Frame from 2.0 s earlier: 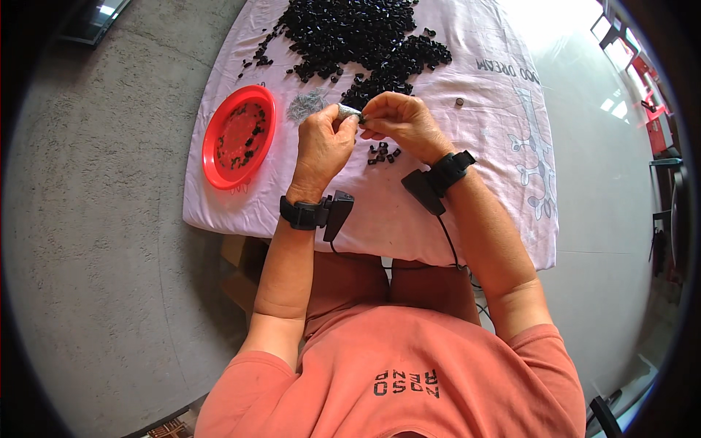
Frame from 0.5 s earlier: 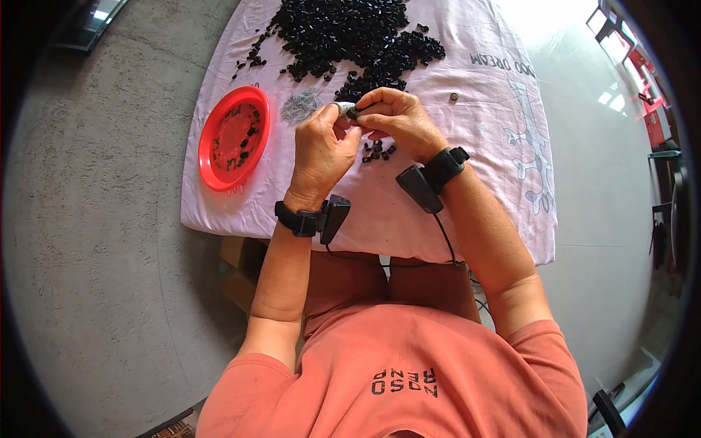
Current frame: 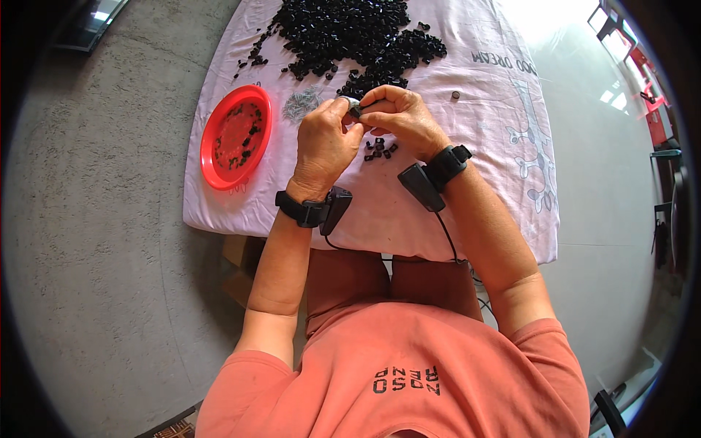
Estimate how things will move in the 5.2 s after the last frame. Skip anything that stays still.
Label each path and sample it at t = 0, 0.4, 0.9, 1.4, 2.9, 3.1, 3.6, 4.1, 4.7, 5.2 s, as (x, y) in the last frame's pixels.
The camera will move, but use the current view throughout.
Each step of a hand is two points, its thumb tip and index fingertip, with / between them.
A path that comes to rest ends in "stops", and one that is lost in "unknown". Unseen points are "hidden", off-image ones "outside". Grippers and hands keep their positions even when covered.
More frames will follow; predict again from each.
small black plastic clip: (356, 112) (357, 111) (360, 113) (361, 115) (344, 132) (335, 144) hidden hidden hidden hidden
left hand: (358, 124)/(351, 117) (358, 123)/(351, 117) (359, 122)/(354, 116) (360, 119)/(358, 115) (351, 137)/(342, 138) (342, 149)/(333, 149) (248, 135)/(234, 126) (312, 117)/(315, 112) (324, 127)/(329, 119) (339, 129)/(339, 123)
right hand: (362, 117)/(359, 106) (363, 115)/(359, 103) (366, 114)/(361, 103) (366, 112)/(363, 103) (373, 102)/(370, 102) (376, 100)/(373, 100) (390, 88)/(386, 86) (398, 84)/(396, 82) (395, 85)/(394, 83) (382, 93)/(379, 92)

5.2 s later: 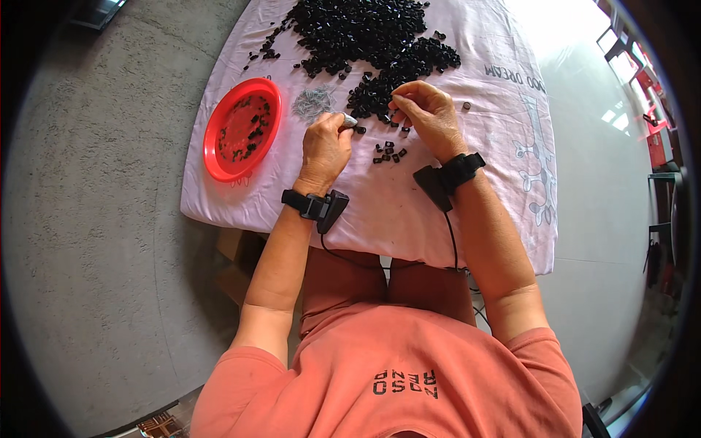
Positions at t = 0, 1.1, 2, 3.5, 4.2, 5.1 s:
small black plastic clip piece: hidden (379, 114) (394, 94) (369, 121) stops
left hand: (349, 129)/(349, 123) (354, 106)/(356, 102) (314, 129)/(310, 127) (361, 120)/(360, 109) (366, 117)/(367, 106) (363, 113)/(369, 104)
right hand: (396, 97)/(393, 96) (382, 112)/(382, 111) (400, 94)/(390, 87) (377, 121)/(371, 119) stops

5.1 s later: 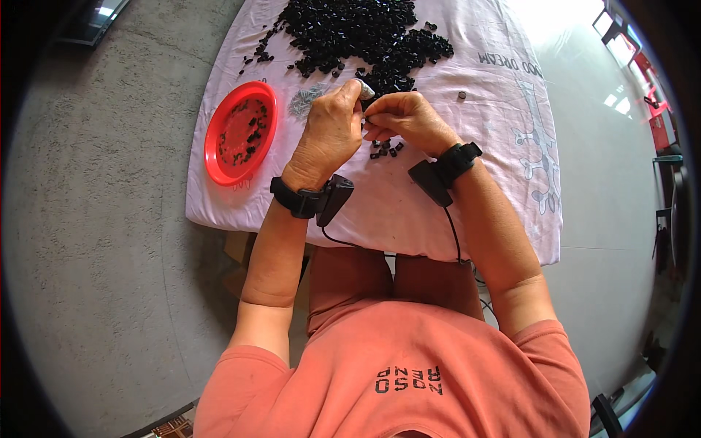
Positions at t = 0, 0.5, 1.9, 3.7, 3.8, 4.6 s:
left hand: (357, 109)/(361, 100) (345, 110)/(346, 104) (353, 121)/(357, 114) (356, 116)/(357, 111) (356, 116)/(357, 111) (366, 133)/(358, 115)

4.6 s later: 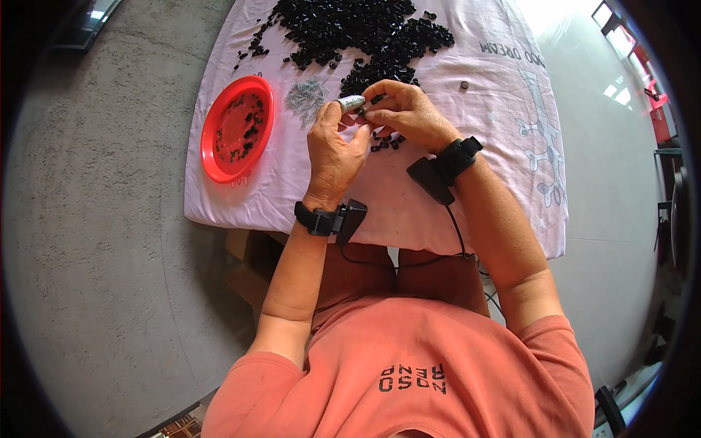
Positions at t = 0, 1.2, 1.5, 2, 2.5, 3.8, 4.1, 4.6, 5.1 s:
small black plastic clip piece: (363, 113) (361, 117) (362, 114) (360, 109) (360, 110) (251, 127) hidden hidden hidden
small black plastic clip piece: hidden hidden hidden hidden hidden hidden hidden (378, 133) (373, 109)
left hand: (366, 125)/(358, 106) (364, 127)/(360, 110) (366, 126)/(361, 110) (365, 119)/(357, 113) (361, 117)/(358, 112) (261, 126)/(254, 130) (251, 130)/(241, 126) (314, 122)/(310, 121) (347, 109)/(348, 101)
right hand: (369, 113)/(362, 100) (367, 116)/(361, 103) (367, 115)/(359, 99) (367, 107)/(358, 99) (363, 115)/(351, 99) (381, 121)/(378, 119) (384, 127)/(378, 122) (384, 137)/(376, 128) (380, 114)/(376, 112)

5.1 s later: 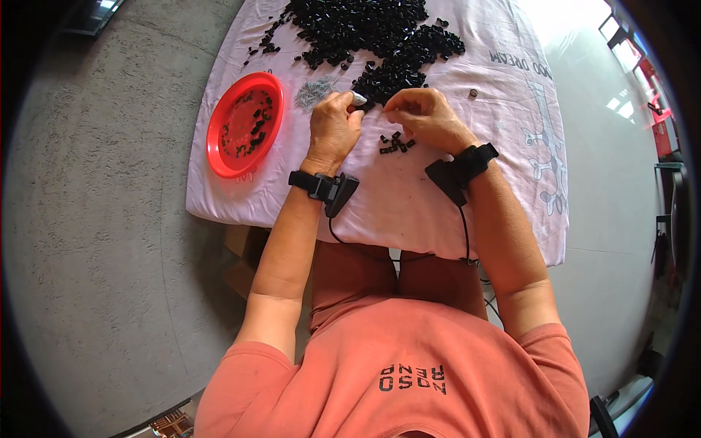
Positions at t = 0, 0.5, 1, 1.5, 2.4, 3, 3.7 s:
small black plastic clip shell: (360, 107) (377, 117) (370, 120) (370, 124) (370, 131) stops
left hand: (357, 110)/(358, 102) (371, 120)/(372, 112) (371, 124)/(372, 116) (375, 142)/(374, 134) (322, 121)/(319, 117) (333, 125)/(329, 122) (323, 122)/(328, 115)

